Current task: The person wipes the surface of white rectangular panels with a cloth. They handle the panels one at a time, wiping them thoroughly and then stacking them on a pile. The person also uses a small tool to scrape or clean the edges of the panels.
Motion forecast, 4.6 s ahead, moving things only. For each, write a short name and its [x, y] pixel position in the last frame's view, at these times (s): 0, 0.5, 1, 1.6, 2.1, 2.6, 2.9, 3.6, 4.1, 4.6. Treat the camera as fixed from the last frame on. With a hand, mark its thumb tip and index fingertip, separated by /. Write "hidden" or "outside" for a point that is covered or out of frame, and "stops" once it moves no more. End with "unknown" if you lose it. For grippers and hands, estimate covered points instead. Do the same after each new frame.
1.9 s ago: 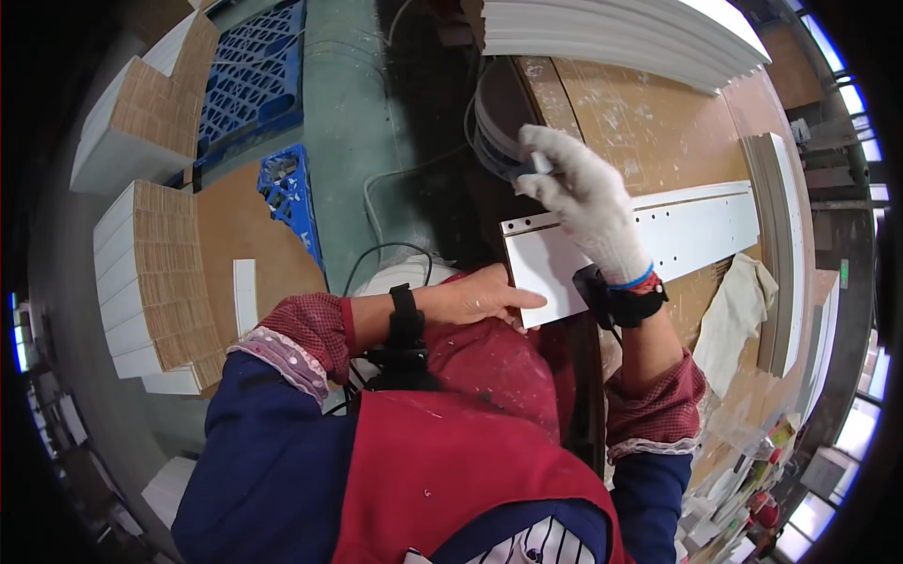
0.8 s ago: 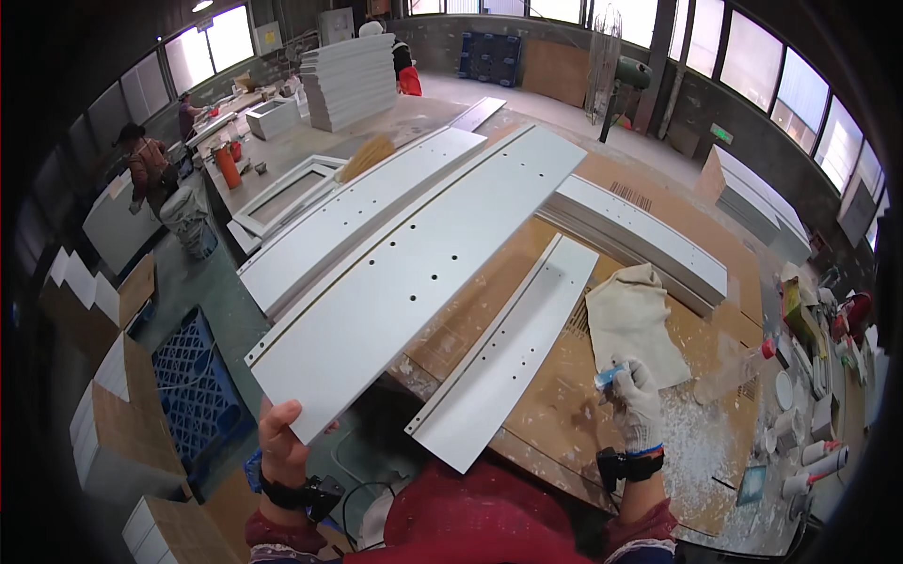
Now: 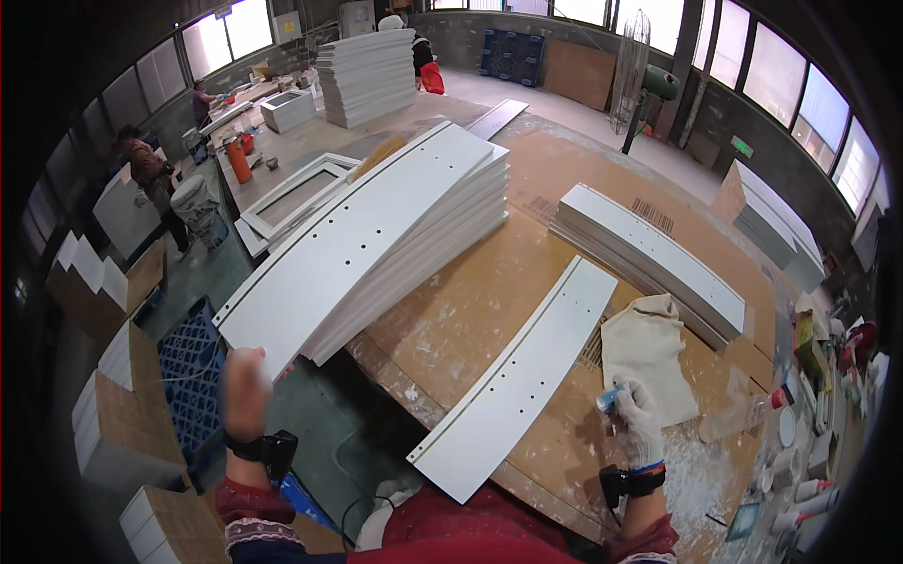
white panel with groove and holes: [361, 231] [456, 371] [462, 429] [463, 439] stops
small blue sanding block: [608, 399] [621, 352] [609, 352] [595, 305] [594, 307] [600, 305] [586, 310] [600, 324] [601, 318] [625, 347]
left hand: [258, 349]/[268, 321] [299, 491]/[300, 453] [310, 514]/[314, 486] [313, 519]/[315, 496] [317, 518]/[319, 495] stops
right hand: [622, 392]/[617, 384] [635, 343]/[628, 336] [620, 341]/[617, 341] [584, 308]/[592, 296] [583, 309]/[590, 300] [590, 308]/[598, 300] [580, 313]/[586, 303] [593, 327]/[595, 321] [595, 321]/[599, 319] [620, 347]/[625, 352]

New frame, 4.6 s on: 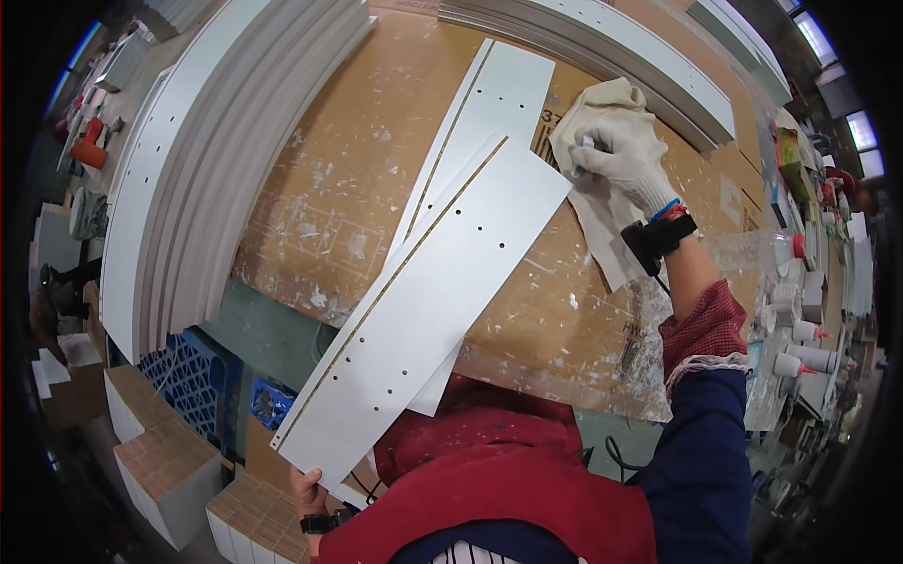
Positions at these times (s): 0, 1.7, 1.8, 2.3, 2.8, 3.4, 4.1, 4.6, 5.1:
white panel with groove and holes: [416, 306] [419, 306] [422, 302] [423, 300] [432, 300] [433, 297] [396, 255] [179, 114] [186, 116]
small blue sanding block: [584, 152] [583, 177] [600, 158] [460, 177] [504, 123] [535, 94] [652, 106] [620, 156] [597, 177]
left hand: [317, 470]/[313, 441] [315, 467]/[311, 440] [313, 465]/[310, 439] [315, 461]/[316, 434] [317, 460]/[313, 429] [319, 459]/[314, 427] [293, 464]/[280, 415] [109, 336]/[108, 306] [104, 316]/[115, 290]
right hand: [577, 153]/[586, 159] [584, 177]/[589, 157] [592, 159]/[601, 141] [458, 188]/[459, 165] [491, 133]/[504, 116] [524, 98]/[535, 86] [665, 77]/[661, 82] [634, 119]/[629, 124] [614, 147]/[609, 153]

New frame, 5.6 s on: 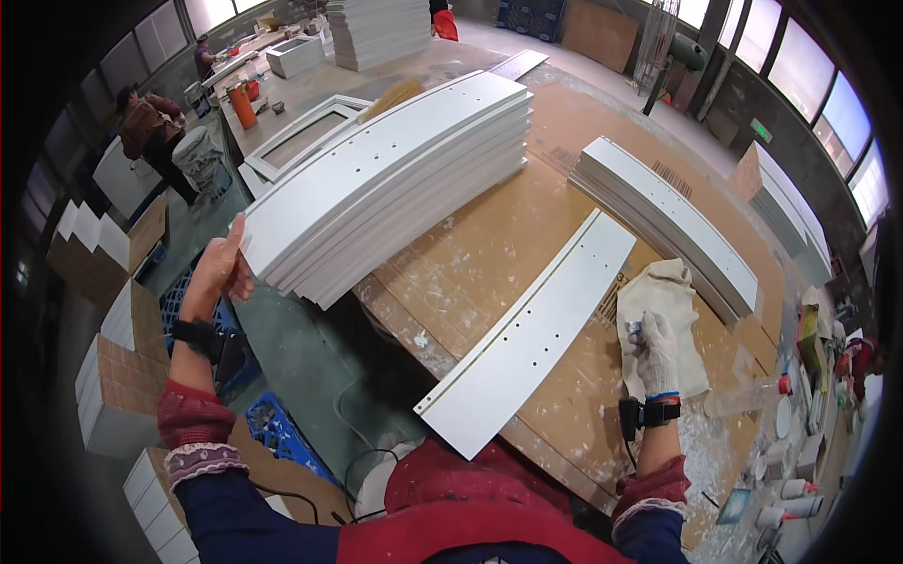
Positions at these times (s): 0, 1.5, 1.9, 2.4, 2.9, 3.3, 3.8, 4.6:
white panel with groove and holes: [370, 155] [389, 164] stops
white panel with groove and holes: [536, 327] [512, 355] [551, 347] [531, 359] [507, 351] [506, 337] [508, 339] [486, 349]
small blue sanding block: [636, 331] [628, 407] stops
cream wiping cloth: [660, 321] [660, 321] [660, 321] [660, 321] [660, 321] [660, 321] [672, 312] [583, 220]
left hand: [241, 215]/[244, 268] [400, 435]/[399, 428] [367, 462]/[364, 454] [375, 455]/[374, 446] [412, 417]/[414, 407] [412, 417]/[413, 399] [407, 421]/[410, 403] [389, 437]/[388, 417]
right hand: [650, 314]/[643, 315] [512, 161]/[496, 139] [574, 127]/[567, 113] [560, 140]/[558, 124] [565, 226]/[569, 224] [651, 330]/[669, 306] [652, 292]/[658, 283] [601, 249]/[605, 250]

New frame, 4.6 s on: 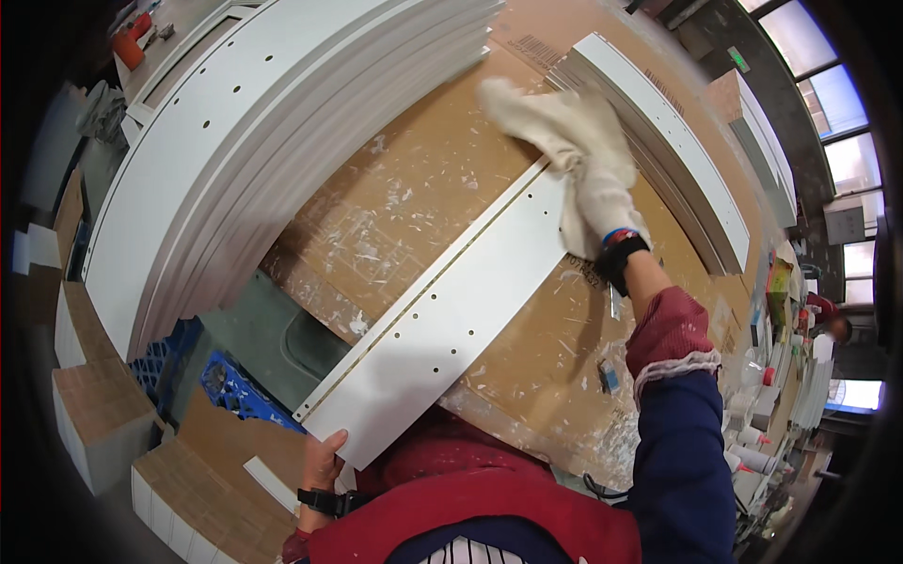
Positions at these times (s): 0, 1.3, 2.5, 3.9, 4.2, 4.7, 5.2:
white panel with groove and holes: [440, 310] [437, 326] [452, 297] [484, 292] [486, 297] [484, 302] [483, 304]
cream wiping cloth: [571, 141] [344, 419] [552, 213] [649, 227] stops
thin metal scraper blade: [619, 282] [619, 282] [619, 282] [619, 282] [615, 269] [595, 277] [414, 311]
left hand: [344, 432]/[337, 399] [354, 424]/[360, 385] [367, 399]/[373, 367] [429, 425]/[433, 396] [429, 422]/[434, 394] [437, 416]/[441, 390] [449, 423]/[457, 407]
right hand: [584, 173]/[588, 172] [392, 419]/[362, 395] [595, 219]/[591, 213] [626, 343]/[632, 335] [608, 284]/[624, 279] [596, 290]/[604, 284] [431, 330]/[423, 312]

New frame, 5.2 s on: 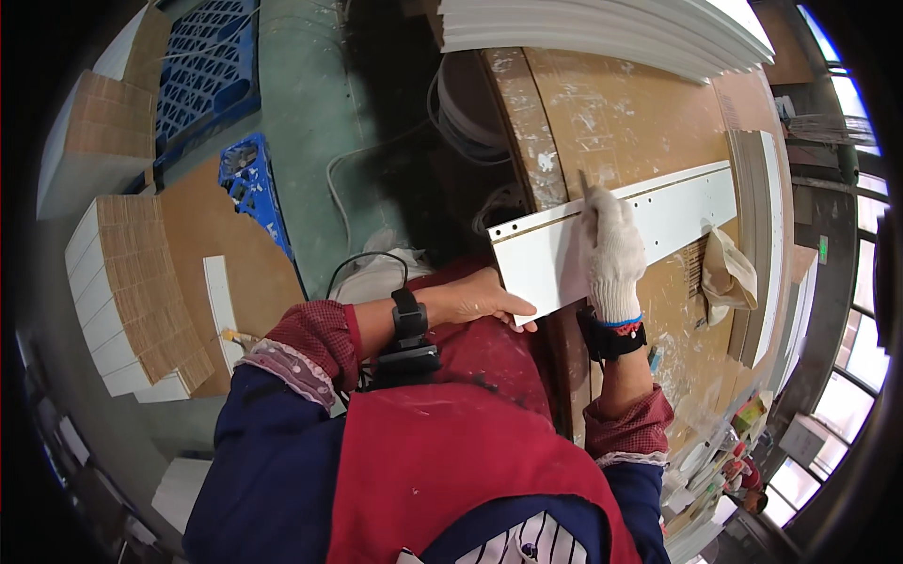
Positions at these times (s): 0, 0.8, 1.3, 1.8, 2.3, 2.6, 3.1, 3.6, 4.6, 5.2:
white panel with groove and holes: [635, 226] [629, 227] [631, 226] [625, 226] [573, 211] [567, 212] [527, 210] [516, 207] [608, 199] [612, 201]
thin metal scraper blade: [586, 190] [523, 206] [546, 213] [568, 221] [587, 228] [485, 208] [716, 199] [719, 229] [679, 202] [474, 312]
left hand: [531, 310]/[538, 302] [534, 321]/[540, 314] [519, 320]/[528, 300] [514, 319]/[522, 295] [433, 274]/[447, 253] [410, 255]/[417, 222] [352, 262]/[358, 229] [333, 261]/[336, 230] [436, 182]/[493, 192] [444, 176]/[499, 194]
right hand: [587, 215]/[591, 197] [533, 249]/[532, 217] [492, 287]/[471, 254] [482, 267]/[481, 258] [582, 255]/[578, 237] [517, 231]/[515, 220] [711, 202]/[709, 201] [718, 235]/[716, 235] [681, 219]/[680, 212] [505, 339]/[500, 327]

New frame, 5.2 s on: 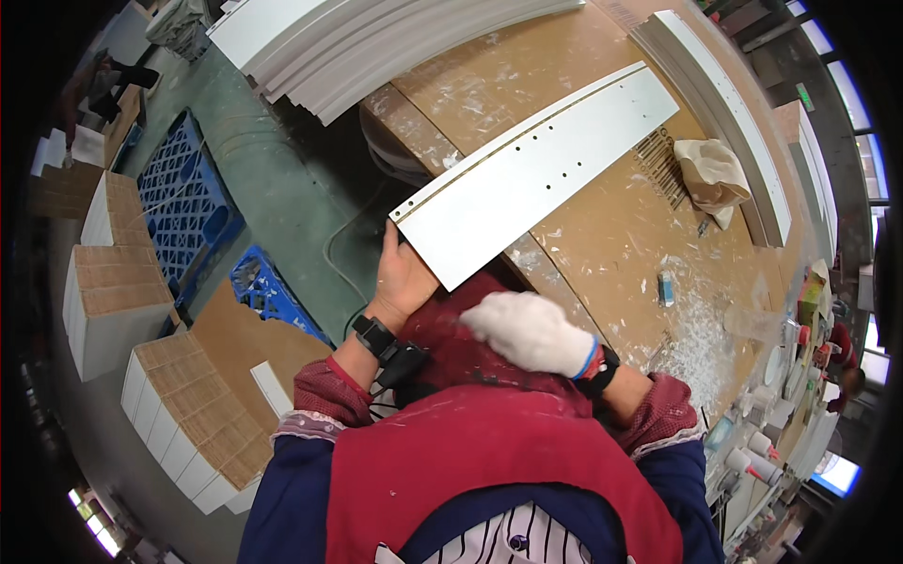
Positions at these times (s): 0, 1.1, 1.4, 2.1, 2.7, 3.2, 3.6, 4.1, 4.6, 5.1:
white panel with groove and holes: [542, 162] [484, 179] [476, 188] [466, 195] [467, 197] [474, 190] [484, 193] [510, 145] [527, 141] [538, 142]
small blue sanding block: [666, 289] [688, 212] [683, 137] [669, 130] [664, 137] [673, 147] [683, 209] [672, 247] [711, 253] hidden
thin metal scraper blade: [454, 319] [605, 258] stops
left hand: [387, 217]/[442, 209] [358, 292]/[356, 269] [341, 303]/[336, 282] [336, 311]/[331, 289] [337, 306]/[331, 285] [339, 302]/[338, 281] [348, 304]/[348, 275] [364, 256]/[362, 209] [374, 275]/[362, 212] [379, 279]/[368, 218]
right hand: [491, 331]/[483, 322] [677, 217]/[680, 205] [673, 137]/[678, 129] [663, 135]/[671, 123] [665, 142]/[667, 128] [671, 152]/[671, 136] [680, 209]/[678, 198] [676, 240]/[675, 229] [524, 223]/[556, 138] [633, 139]/[641, 140]

